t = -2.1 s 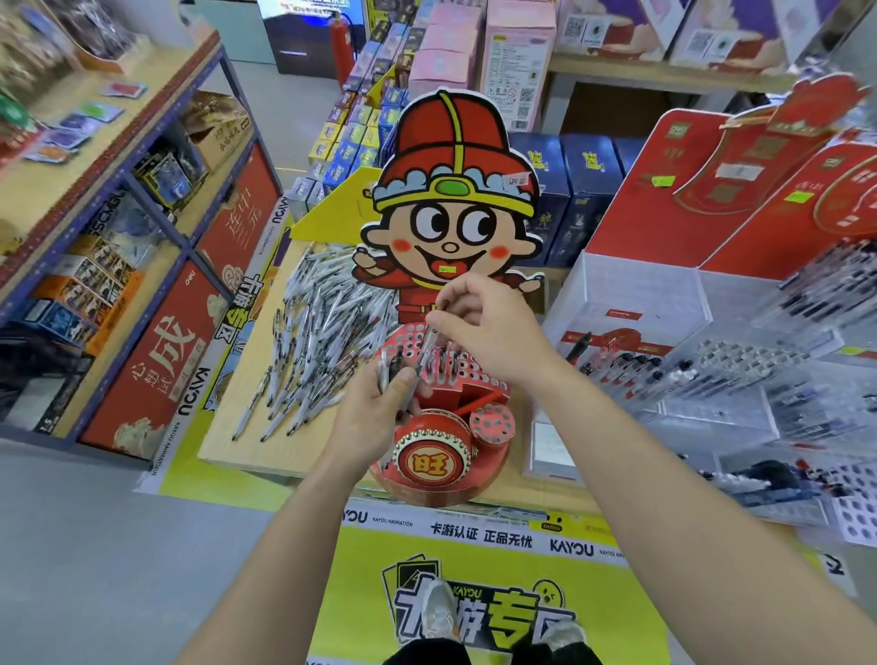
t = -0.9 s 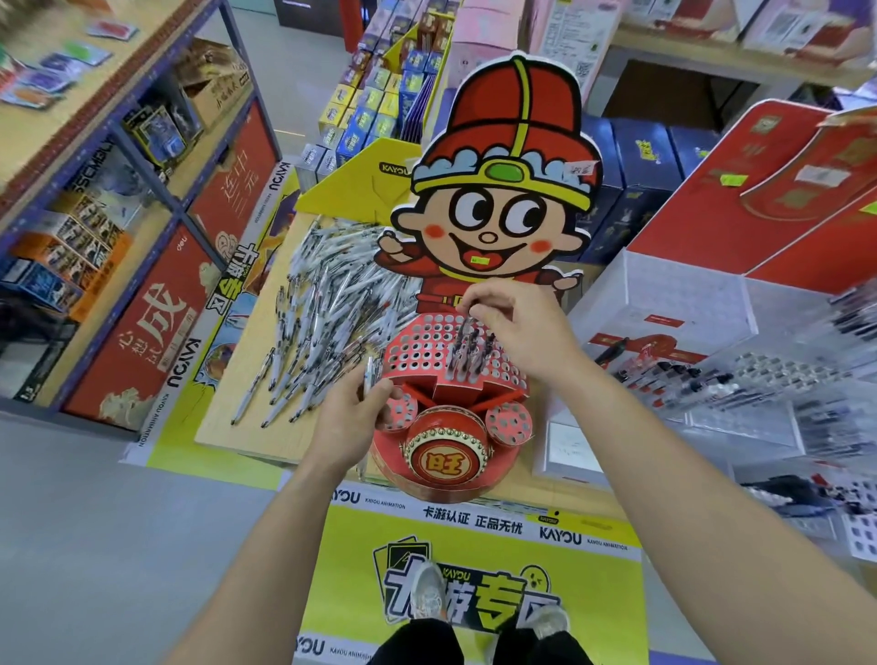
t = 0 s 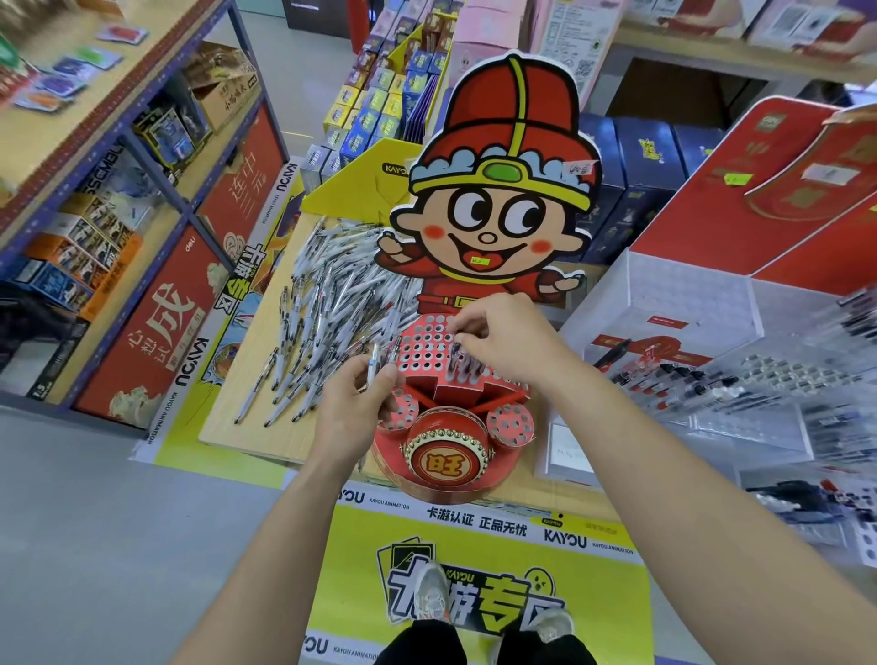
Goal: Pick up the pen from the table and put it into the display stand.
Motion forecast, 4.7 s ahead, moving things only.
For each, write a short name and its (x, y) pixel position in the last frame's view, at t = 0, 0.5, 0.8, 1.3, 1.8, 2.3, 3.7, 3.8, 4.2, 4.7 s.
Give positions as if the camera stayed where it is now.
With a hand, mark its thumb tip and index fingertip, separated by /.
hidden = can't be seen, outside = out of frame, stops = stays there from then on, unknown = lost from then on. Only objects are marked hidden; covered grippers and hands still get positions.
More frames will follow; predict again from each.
white gel pen with black tip: (378, 366) (412, 353) (430, 357) (460, 317) (459, 338) (458, 343) hidden hidden hidden hidden
clear white gel pen: (371, 369) (398, 357) (419, 359) (400, 345) (389, 347) (390, 348) (479, 287) (497, 285) (606, 279) outside
left hand: (389, 367)/(398, 381) (407, 363)/(427, 374) (430, 366)/(447, 358) (405, 360)/(424, 351) (377, 369)/(397, 391) (381, 364)/(397, 367) (430, 336)/(427, 321) (423, 346)/(423, 329) (527, 346)/(527, 323) outside
right hand: (462, 332)/(447, 329) (449, 317)/(440, 306) (446, 329)/(444, 320) (493, 270)/(483, 259) (473, 296)/(460, 296) (473, 306)/(459, 304) (519, 246)/(517, 232) (534, 243)/(528, 229) (640, 245)/(629, 225) outside

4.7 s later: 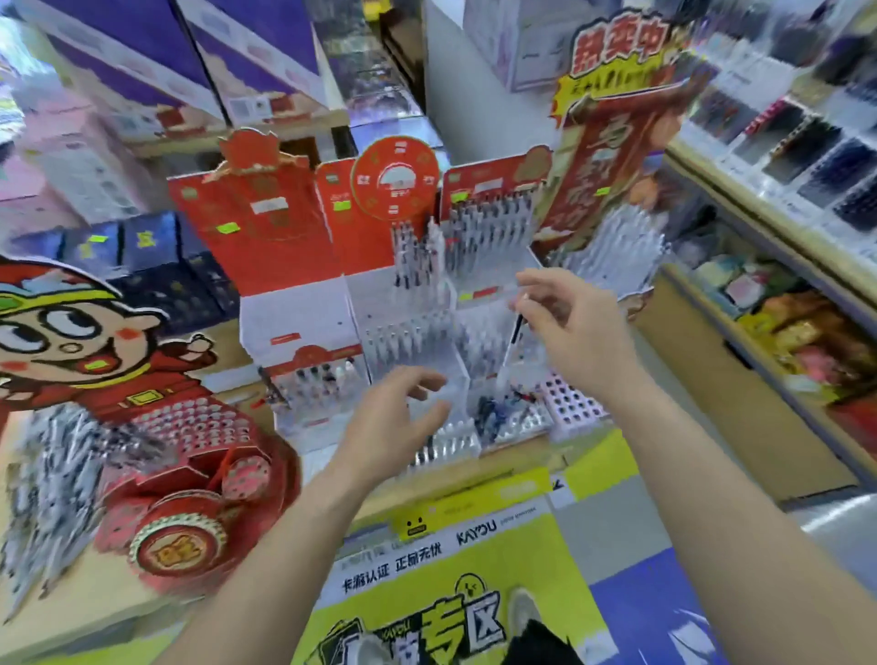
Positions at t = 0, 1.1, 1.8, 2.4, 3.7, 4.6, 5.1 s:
clear white gel pen: (515, 333) (587, 349) (560, 357) (557, 360) hidden hidden hidden
left hand: (446, 399)/(443, 380) (564, 389)/(544, 353) (560, 394)/(539, 362) (559, 394)/(541, 362) outside outside outside/(2, 528)
right hand: (521, 297)/(515, 279) (592, 337)/(591, 334) (569, 350)/(561, 347) (569, 354)/(562, 350) outside (36, 562)/(107, 512) (46, 559)/(100, 526)

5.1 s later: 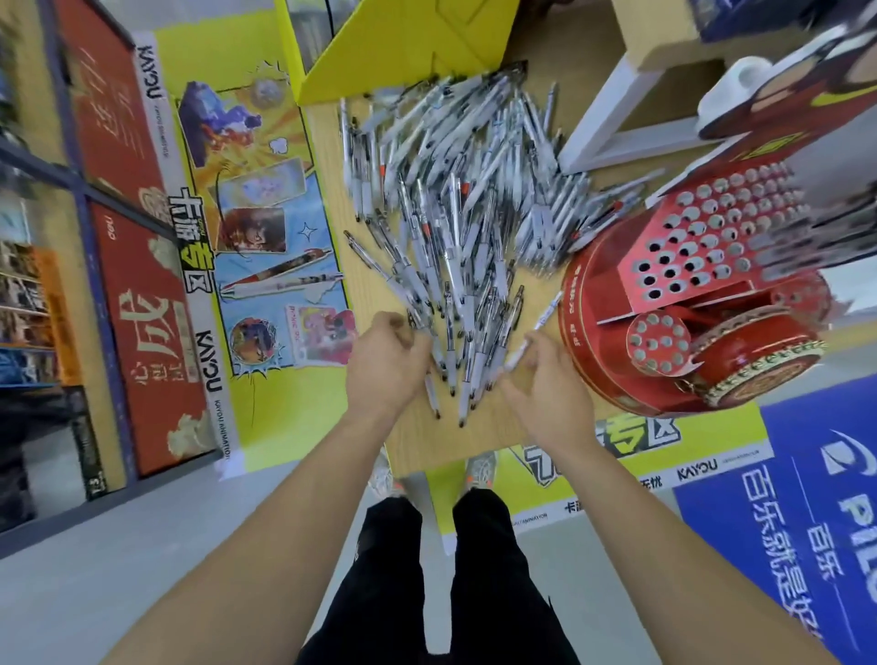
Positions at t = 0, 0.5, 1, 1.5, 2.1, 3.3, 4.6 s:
bunch of white gel pens: (459, 350) (459, 350) (455, 349) (453, 342) (451, 344) (461, 340) (398, 402)
left hand: (420, 327)/(400, 321) (422, 347)/(399, 344) (412, 310)/(403, 329) (426, 318)/(400, 328) (443, 314)/(432, 331) (471, 341)/(442, 312) (424, 390)/(413, 380)
right hand: (497, 365)/(528, 331) (503, 358)/(533, 325) (476, 334)/(524, 301) (479, 318)/(513, 288) (464, 342)/(479, 305) (464, 376)/(477, 311) (444, 293)/(437, 289)

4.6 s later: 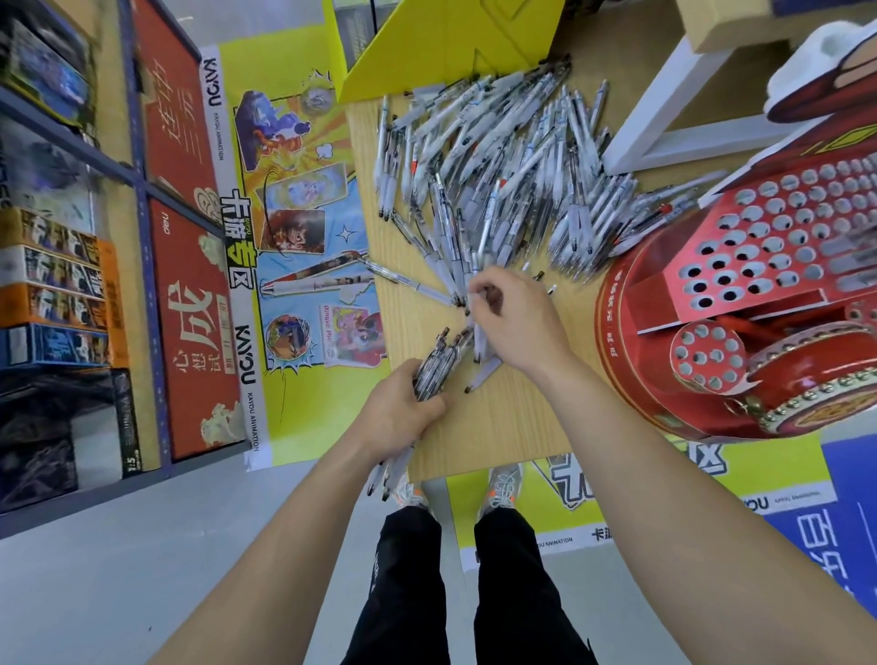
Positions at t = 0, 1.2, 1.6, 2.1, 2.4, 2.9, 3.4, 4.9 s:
bunch of white gel pens: (419, 402) (524, 434) (760, 377) (866, 377) (800, 355) (762, 342) (804, 330) (837, 306)
white gel pen with black tip: (478, 329) outside hidden outside outside outside outside hidden
left hand: (447, 392)/(436, 381) (595, 412)/(565, 406) (872, 341)/(791, 333) outside (870, 307)/(779, 319) (841, 296)/(721, 292) (868, 278)/(800, 308) outside/(812, 214)
right hand: (474, 292)/(467, 289) outside unknown

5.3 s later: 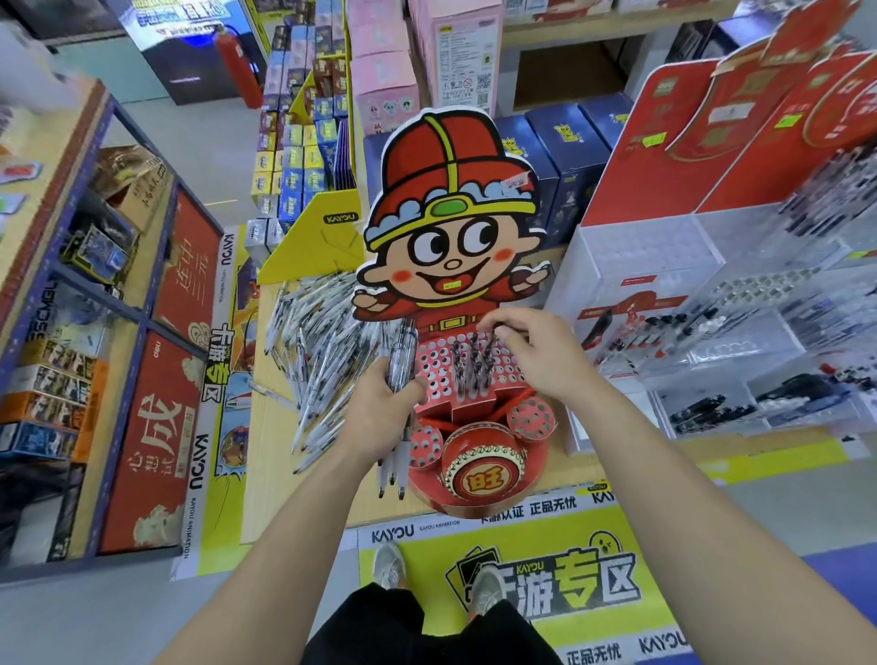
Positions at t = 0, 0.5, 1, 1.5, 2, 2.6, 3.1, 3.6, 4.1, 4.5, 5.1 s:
bunch of white gel pens: (397, 404) (394, 408) (396, 410) (399, 410) (402, 413) (399, 415) (396, 424) (411, 415) (357, 460) (350, 478) (337, 471)
white gel pen with black tip: (488, 351) (485, 354) (484, 356) (483, 356) (483, 357) (467, 364) (466, 365) hidden hidden hidden hidden
white gel pen with black tip: hidden hidden hidden hidden hidden hidden hidden (426, 366) (454, 375) (419, 427) (413, 422)
left hand: (422, 374)/(410, 383) (420, 376)/(407, 381) (419, 379)/(405, 384) (424, 379)/(412, 385) (422, 381)/(411, 385) (426, 378)/(414, 377) (423, 387)/(411, 394) (458, 388)/(417, 368) (383, 425)/(375, 429) (371, 443)/(367, 446) (358, 439)/(354, 443)
right hand: (500, 328)/(476, 328) (494, 332)/(478, 330) (492, 335)/(476, 334) (488, 337)/(474, 334) (489, 338)/(475, 338) (469, 338)/(459, 339) (464, 335)/(456, 334) (427, 331)/(435, 345) (451, 354)/(464, 351) (417, 415)/(428, 417) (411, 413)/(423, 412)

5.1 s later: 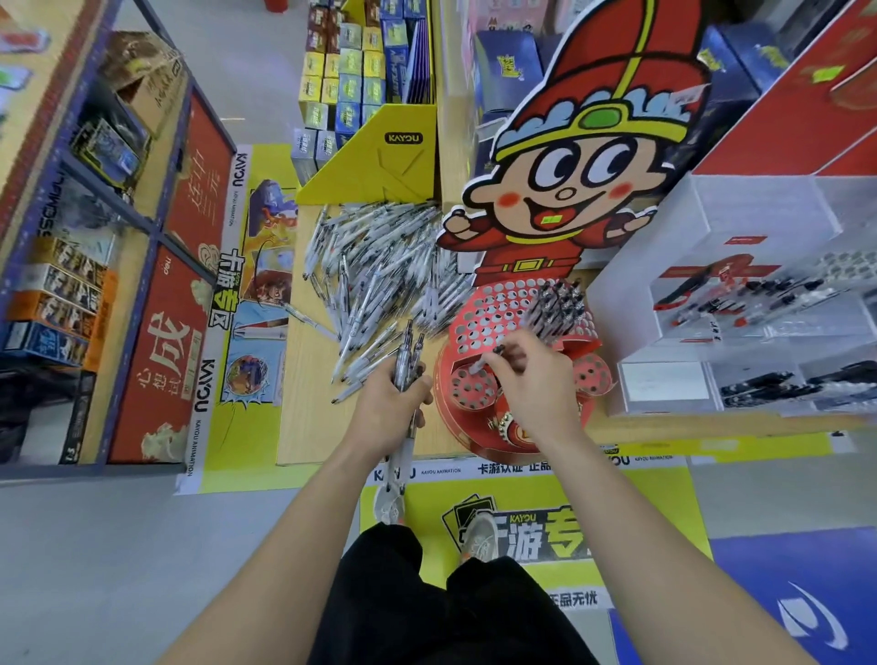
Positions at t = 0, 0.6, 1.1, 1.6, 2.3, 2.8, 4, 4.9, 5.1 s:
bunch of white gel pens: (403, 402) (404, 396) (418, 382) (430, 367) (404, 402) (401, 404) (410, 401) (421, 407) (395, 403)
white gel pen with black tip: hidden hidden hidden (476, 392) (507, 357) (497, 354) (488, 362) hidden hidden
white gel pen with black tip: hidden hidden hidden hidden hidden hidden hidden (455, 376) (469, 358)
left hand: (426, 373)/(422, 376) (428, 366)/(423, 367) (443, 351)/(440, 356) (452, 337)/(450, 334) (426, 373)/(420, 375) (424, 376)/(419, 380) (429, 377)/(431, 376) (449, 383)/(458, 381) (418, 380)/(419, 384)
right hand: (486, 352)/(498, 352) (470, 353)/(487, 357) (463, 381)/(471, 375) (463, 400)/(474, 369) (500, 347)/(508, 372) (491, 353)/(499, 366) (480, 368)/(501, 376) (457, 342)/(474, 339) (489, 317)/(497, 309)

